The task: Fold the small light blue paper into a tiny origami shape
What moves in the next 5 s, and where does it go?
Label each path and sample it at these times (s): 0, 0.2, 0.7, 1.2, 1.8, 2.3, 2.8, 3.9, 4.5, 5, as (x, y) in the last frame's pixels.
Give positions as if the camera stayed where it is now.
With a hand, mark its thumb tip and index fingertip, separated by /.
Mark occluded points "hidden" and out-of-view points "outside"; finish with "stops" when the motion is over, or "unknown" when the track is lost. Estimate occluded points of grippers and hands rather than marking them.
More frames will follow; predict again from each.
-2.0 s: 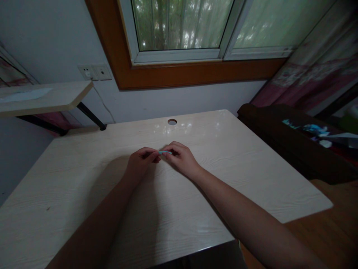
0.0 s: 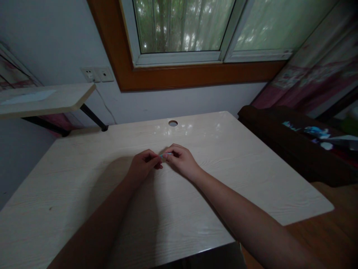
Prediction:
left hand: (161, 157)/(158, 160) (162, 159)/(158, 162) (160, 156)/(158, 159) (161, 154)/(159, 157) (160, 154)/(159, 157) (163, 157)/(162, 160) (162, 157)/(159, 153) (162, 157)/(157, 153) (162, 157)/(158, 154) (162, 160)/(160, 156)
right hand: (164, 154)/(164, 157) (164, 157)/(164, 158) (166, 154)/(166, 155) (168, 151)/(169, 152) (170, 148)/(170, 147) (167, 151)/(168, 148) (164, 154)/(168, 152) (163, 155)/(164, 151) (164, 157)/(165, 154) (164, 157)/(165, 155)

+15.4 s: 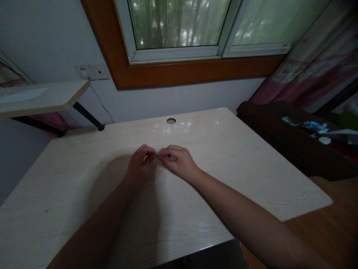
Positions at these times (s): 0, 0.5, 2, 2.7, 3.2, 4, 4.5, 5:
left hand: (155, 155)/(156, 157) (159, 155)/(157, 152) (157, 153)/(156, 150) (159, 154)/(159, 149) (158, 154)/(159, 151) (154, 152)/(155, 151) (156, 155)/(157, 153) (158, 157)/(158, 152)
right hand: (160, 158)/(159, 159) (163, 153)/(162, 155) (160, 156)/(157, 150) (164, 151)/(158, 151) (163, 153)/(160, 154) (165, 151)/(159, 149) stops

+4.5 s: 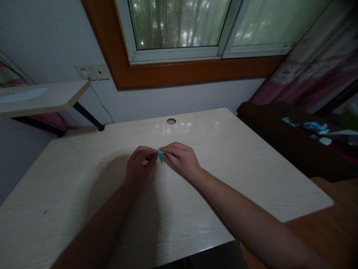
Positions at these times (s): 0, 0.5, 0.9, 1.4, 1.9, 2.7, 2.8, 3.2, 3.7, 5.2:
right hand: (165, 153)/(159, 151) (165, 153)/(158, 150) (166, 154)/(159, 149) (168, 154)/(159, 148) (164, 152)/(164, 154) (165, 151)/(166, 153) (165, 151)/(166, 153) (165, 152)/(165, 154) (164, 153)/(164, 155) (167, 147)/(167, 150)

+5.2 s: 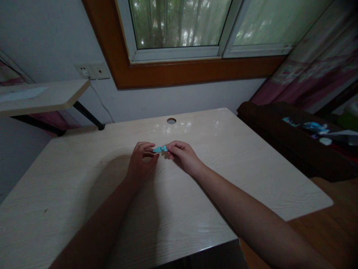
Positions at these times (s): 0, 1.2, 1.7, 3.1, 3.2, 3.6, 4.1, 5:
small light blue folded paper: (161, 149) (160, 150) (159, 150) (161, 152) (161, 153) (159, 153) (159, 155) (160, 157)
left hand: (158, 154)/(155, 146) (158, 153)/(161, 154) (159, 153)/(159, 156) (162, 157)/(162, 157) (162, 157)/(161, 159) (159, 155)/(159, 159) (158, 154)/(158, 158) (159, 156)/(159, 162)
right hand: (168, 147)/(167, 150) (164, 152)/(164, 146) (163, 151)/(163, 147) (162, 153)/(162, 155) (162, 152)/(163, 154) (163, 152)/(162, 154) (163, 154)/(162, 156) (162, 155)/(161, 157)

